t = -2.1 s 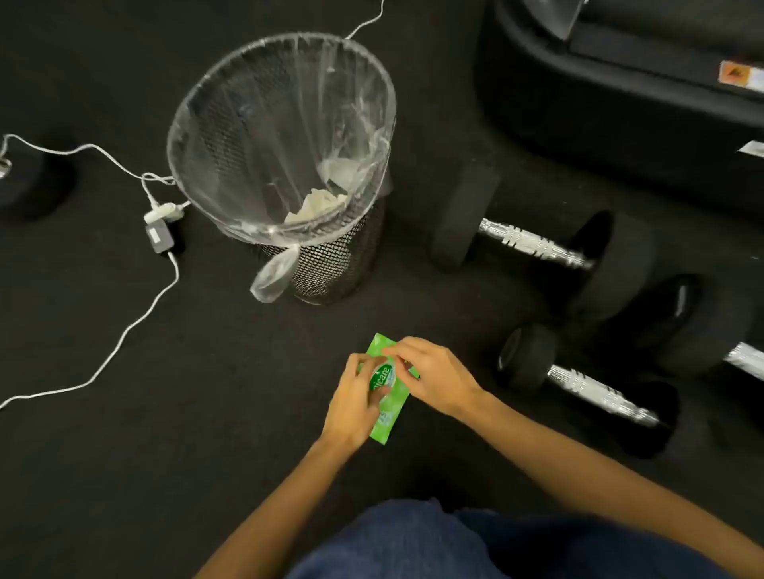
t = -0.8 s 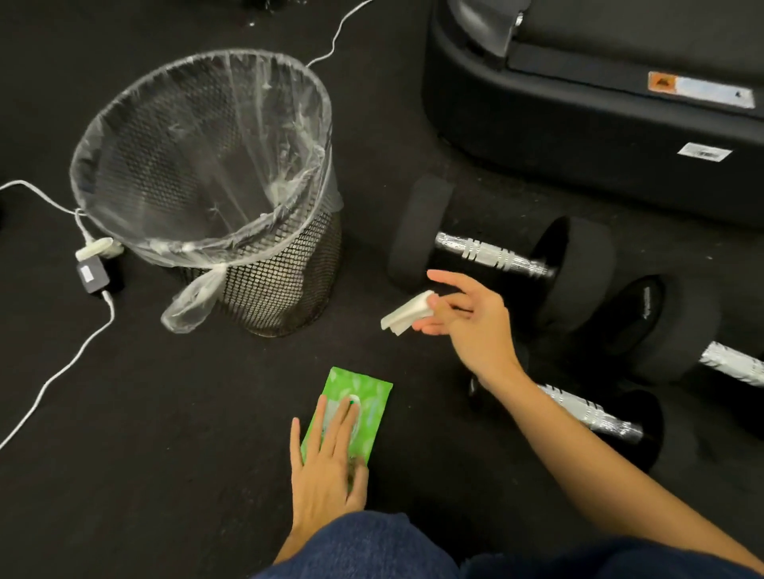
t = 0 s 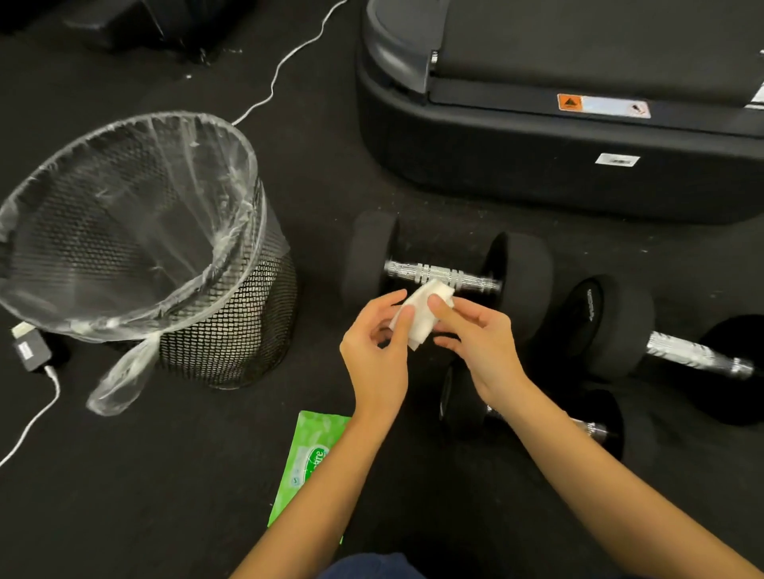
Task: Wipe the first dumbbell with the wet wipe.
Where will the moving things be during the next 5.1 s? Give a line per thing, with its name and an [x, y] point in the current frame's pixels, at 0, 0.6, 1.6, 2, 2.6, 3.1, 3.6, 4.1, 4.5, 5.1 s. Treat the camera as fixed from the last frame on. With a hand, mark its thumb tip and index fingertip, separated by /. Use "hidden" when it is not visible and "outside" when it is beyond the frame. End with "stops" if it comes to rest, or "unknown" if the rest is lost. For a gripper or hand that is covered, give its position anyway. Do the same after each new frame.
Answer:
white wet wipe: [421, 312] [433, 241] [409, 272] [407, 273] [406, 273] [408, 274] [414, 281] [399, 273] stops
left hand: [408, 308]/[405, 293] [386, 244]/[383, 215] [382, 258]/[382, 220] [381, 261]/[382, 221] [378, 269]/[378, 224] [379, 262]/[380, 222] stops
right hand: [435, 300]/[429, 296] [438, 231]/[446, 225] [404, 293]/[400, 264] [407, 291]/[401, 258] [408, 286]/[405, 255] [406, 289]/[403, 255] [413, 304]/[401, 267] [403, 281]/[395, 245] [405, 293]/[395, 251] [409, 284]/[399, 258]

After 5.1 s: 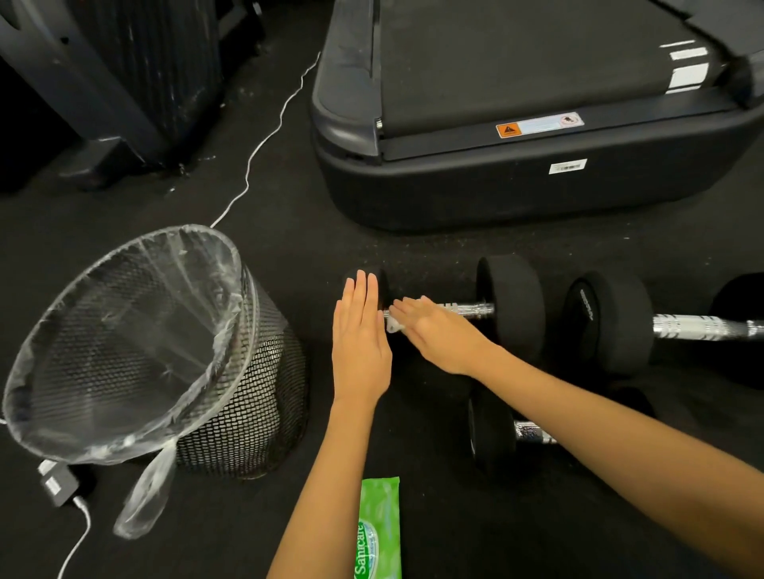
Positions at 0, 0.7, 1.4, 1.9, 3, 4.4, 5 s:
white wet wipe: [395, 320] [402, 323] [412, 324] [406, 320] [392, 315] [424, 329] [474, 279]
left hand: [375, 313]/[365, 275] [376, 314]/[366, 276] [376, 312]/[367, 275] [375, 311]/[367, 274] [375, 311]/[366, 275] [395, 311]/[377, 278] [454, 287]/[460, 272]
right hand: [408, 328]/[393, 306] [414, 339]/[397, 310] [416, 338]/[404, 316] [404, 330]/[391, 306] [393, 314]/[389, 299] [429, 314]/[424, 327] [516, 278]/[516, 249]

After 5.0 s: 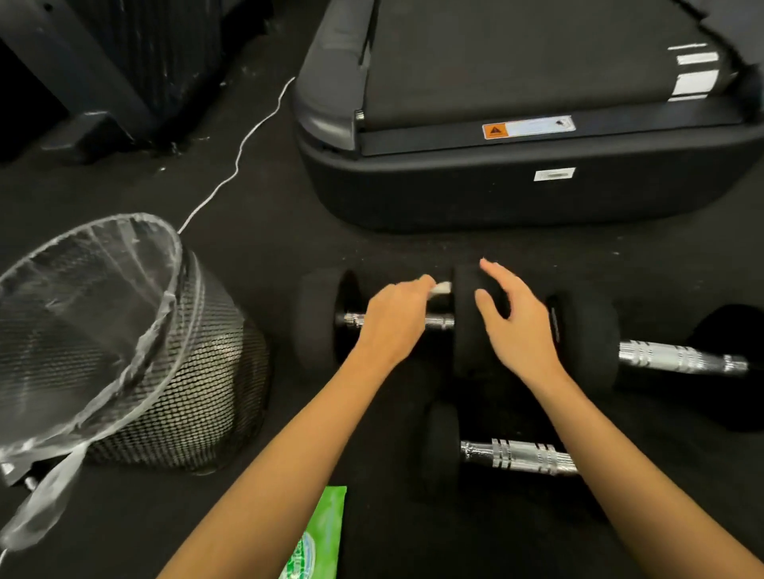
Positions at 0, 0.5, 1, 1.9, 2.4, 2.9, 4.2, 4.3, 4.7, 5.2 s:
white wet wipe: [441, 289] [435, 314] [423, 329] [421, 317] [422, 324] [423, 324] [419, 320] [420, 323] [423, 317] [442, 311]
left hand: [418, 295]/[427, 280] [423, 342]/[436, 299] [408, 358]/[435, 316] [421, 341]/[437, 301] [421, 351]/[437, 309] [416, 347]/[439, 312] [408, 346]/[429, 306] [409, 349]/[432, 310] [416, 341]/[436, 302] [425, 323]/[439, 293]
right hand: [480, 292]/[484, 261] [480, 292]/[480, 262] [482, 293]/[475, 264] [456, 307]/[468, 271] stops

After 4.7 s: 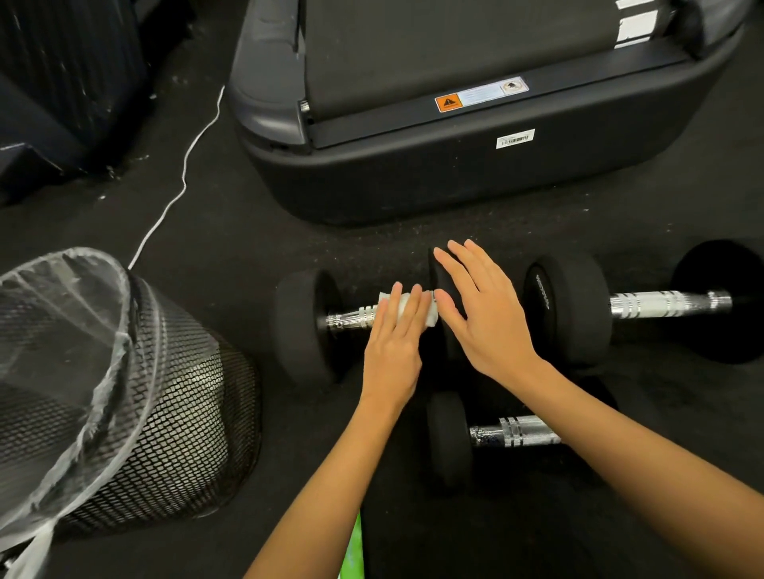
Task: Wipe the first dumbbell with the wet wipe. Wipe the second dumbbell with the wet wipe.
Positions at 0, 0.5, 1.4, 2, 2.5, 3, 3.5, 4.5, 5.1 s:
white wet wipe: [408, 308] [427, 298] [427, 299] [409, 308] [412, 317] [408, 310] [415, 322] [544, 409] [494, 433]
left hand: [405, 333]/[419, 290] [412, 313]/[420, 280] [405, 320]/[420, 290] [393, 334]/[416, 291] [395, 345]/[420, 303] [398, 334]/[416, 294] [396, 336]/[412, 310] [473, 437]/[454, 386] [464, 439]/[458, 390]
right hand: [440, 288]/[445, 249] [441, 288]/[444, 250] [440, 289]/[444, 251] [441, 288]/[444, 250] [442, 288]/[444, 250] [442, 288]/[444, 250] [441, 291]/[444, 252] [550, 399]/[536, 388] [511, 467]/[486, 424]

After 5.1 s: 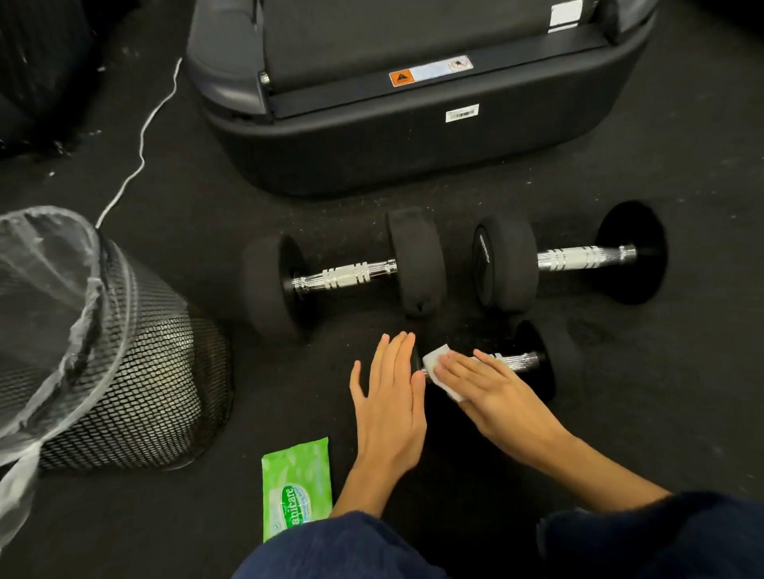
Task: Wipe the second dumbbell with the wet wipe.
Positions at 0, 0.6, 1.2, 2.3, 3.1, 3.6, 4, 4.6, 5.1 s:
right hand: [457, 396]/[437, 364] [462, 422]/[436, 377] [463, 413]/[437, 377] [455, 393]/[436, 359] [453, 407]/[430, 376] [438, 370]/[422, 360] [436, 372]/[419, 369] [443, 371]/[421, 365] [476, 416]/[442, 374]

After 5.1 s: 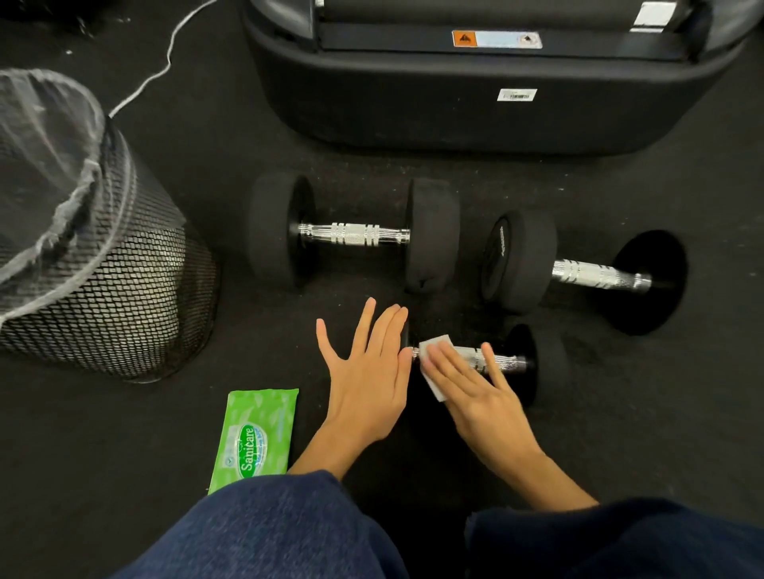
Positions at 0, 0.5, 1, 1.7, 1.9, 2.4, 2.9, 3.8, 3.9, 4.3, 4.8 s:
white wet wipe: [436, 364] [426, 363] [439, 368] [427, 358] [433, 359] [425, 360] [501, 348] [510, 354] [503, 362] [509, 357] [506, 371]
left hand: [404, 346]/[399, 310] [402, 344]/[399, 310] [403, 346]/[399, 311] [403, 348]/[399, 314] [403, 347]/[399, 313] [403, 347]/[399, 314] [503, 356]/[500, 309] [477, 376]/[506, 348] [476, 386]/[505, 360] [481, 373]/[503, 345] [488, 381]/[510, 360]
right hand: [449, 402]/[427, 354] [429, 401]/[417, 354] [441, 400]/[429, 356] [431, 377]/[415, 342] [439, 374]/[420, 345] [428, 382]/[412, 346] [511, 337]/[494, 329] [540, 352]/[558, 322] stops

